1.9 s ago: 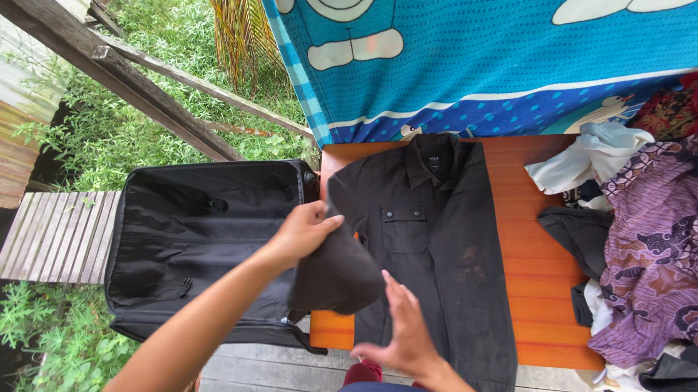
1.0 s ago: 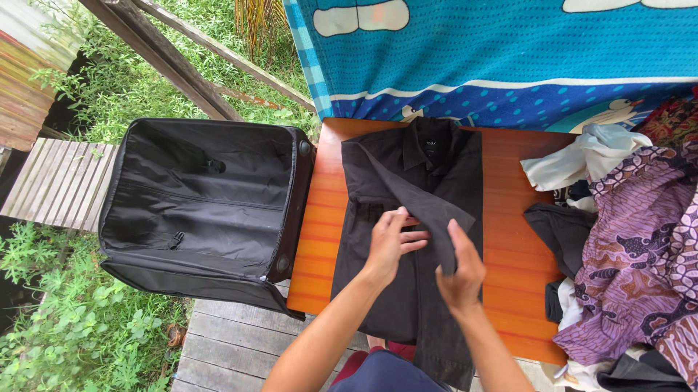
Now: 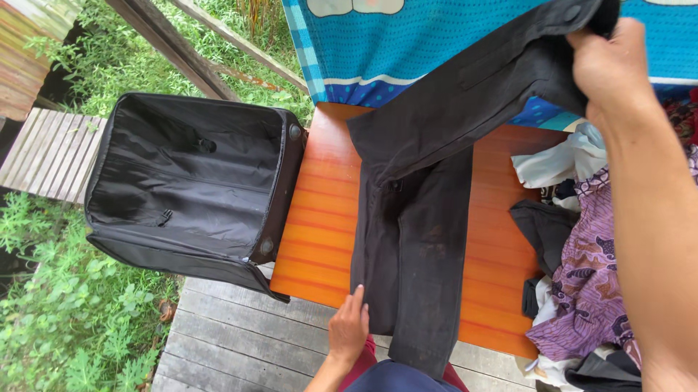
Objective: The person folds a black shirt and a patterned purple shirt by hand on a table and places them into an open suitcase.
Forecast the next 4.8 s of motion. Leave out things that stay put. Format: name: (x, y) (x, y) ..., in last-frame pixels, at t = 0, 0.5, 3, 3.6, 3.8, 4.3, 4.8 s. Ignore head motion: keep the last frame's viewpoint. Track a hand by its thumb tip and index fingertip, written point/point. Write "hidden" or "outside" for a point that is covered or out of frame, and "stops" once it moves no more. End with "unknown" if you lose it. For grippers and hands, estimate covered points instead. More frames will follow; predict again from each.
black button-up shirt: (414, 218) (431, 225) (427, 225) (437, 215) (432, 211) (428, 231) (420, 231)
left hand: (364, 306)/(359, 286) (399, 323)/(404, 294) (370, 335)/(392, 313) (426, 209)/(427, 189) (444, 176)/(449, 152) (429, 184)/(435, 153) (412, 205)/(418, 176)
right hand: (564, 31)/(556, 22) (667, 13)/(667, 6) outside/(689, 107) (650, 173)/(653, 159) (629, 205)/(627, 172) (467, 379)/(459, 374) (402, 378)/(395, 354)

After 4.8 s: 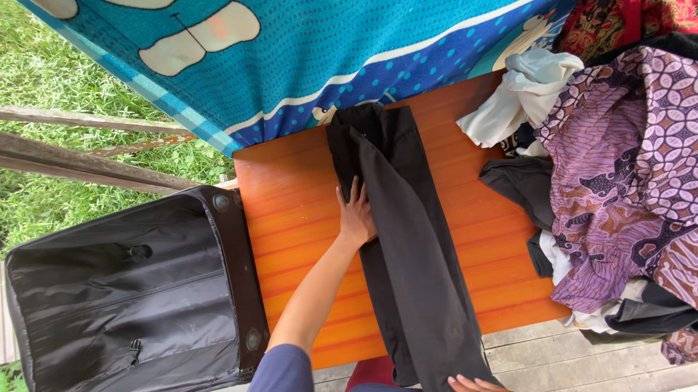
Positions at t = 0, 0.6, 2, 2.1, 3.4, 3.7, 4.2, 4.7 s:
left hand: (385, 219)/(376, 185) (345, 182)/(340, 169) (374, 208)/(359, 185) (381, 205)/(366, 182) (399, 175)/(364, 142) (397, 171)/(365, 143) (401, 276)/(380, 249) (410, 226)/(382, 199)
right hand: outside/(440, 381) outside/(424, 384) (425, 206)/(438, 201) (422, 210)/(438, 200) (383, 269)/(417, 234) (387, 318)/(424, 282) (389, 323)/(422, 284) (399, 336)/(432, 307)

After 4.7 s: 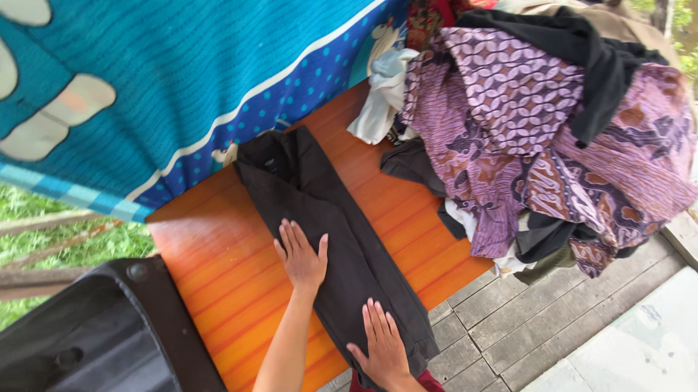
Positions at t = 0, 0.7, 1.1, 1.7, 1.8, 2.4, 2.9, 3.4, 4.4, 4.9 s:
black button-up shirt: (333, 248) (329, 250) (327, 244) (333, 241) (333, 242) (334, 249) (337, 259) (347, 263) (320, 273) (322, 244)
left hand: (326, 240)/(293, 225) (344, 279)/(317, 257) (339, 276)/(314, 255) (324, 207)/(286, 192) (323, 208)/(285, 193) (323, 210)/(288, 196) (366, 337)/(341, 318) (380, 362)/(366, 360) (329, 379)/(326, 346) (316, 289)/(323, 302)
right hand: (349, 346)/(367, 306) (355, 340)/(372, 304) (353, 318)/(367, 286) (355, 310)/(372, 277) (345, 288)/(362, 256) (370, 344)/(384, 309) (405, 324)/(415, 299) (421, 333)/(419, 323) (411, 327)/(393, 306) (372, 259)/(377, 266)

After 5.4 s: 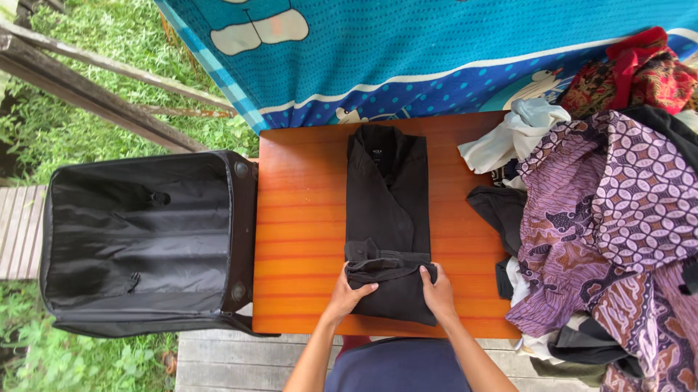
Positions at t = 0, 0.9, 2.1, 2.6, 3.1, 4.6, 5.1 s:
black button-up shirt: (389, 226) (385, 225) (381, 244) (380, 235) (380, 233) (380, 231) (386, 245)
left hand: (376, 286)/(367, 266) (359, 270)/(353, 249) (350, 324)/(354, 304) (340, 254)/(339, 254) (346, 250)/(338, 250) (343, 282)/(347, 255) (347, 247)/(335, 228)
right hand: (423, 267)/(427, 265) (410, 275)/(420, 259) (419, 330)/(418, 306) (414, 259)/(426, 261) (411, 257)/(431, 247) (421, 287)/(419, 258) (427, 258)/(435, 252)

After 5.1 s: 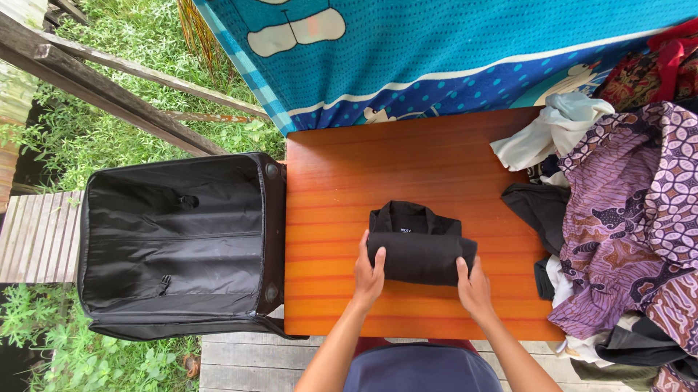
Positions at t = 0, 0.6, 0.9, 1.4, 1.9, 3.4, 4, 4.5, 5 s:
black button-up shirt: (419, 248) (420, 237) (415, 236) (416, 235) (414, 235) (388, 276) (198, 242) (228, 209) (240, 209)
left hand: (381, 250)/(367, 231) (387, 215)/(374, 202) (386, 216)/(379, 201) (416, 236)/(416, 218) (416, 219)/(411, 203) (382, 286)/(372, 278) (195, 256)/(209, 249) (229, 211)/(237, 228) (252, 211)/(268, 226)
right hand: (461, 261)/(467, 255) (452, 229)/(470, 215) (449, 228)/(456, 211) (425, 233)/(437, 214) (422, 225)/(432, 208) (398, 285)/(413, 261) (430, 257)/(458, 226) stops

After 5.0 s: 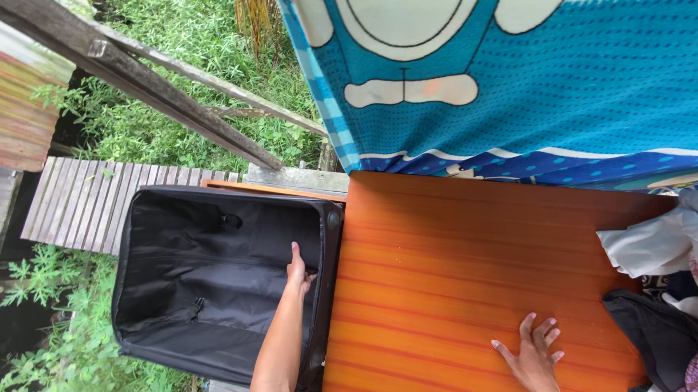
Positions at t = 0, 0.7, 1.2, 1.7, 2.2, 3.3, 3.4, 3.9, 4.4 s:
purple patterned shirt: (690, 376) (690, 376) (690, 376) (690, 376) outside outside outside outside outside
left hand: (294, 241)/(306, 255) (326, 326)/(324, 312) outside outside outside unknown
right hand: (490, 339)/(531, 308) (510, 355)/(542, 326) outside outside outside outside outside outside unknown

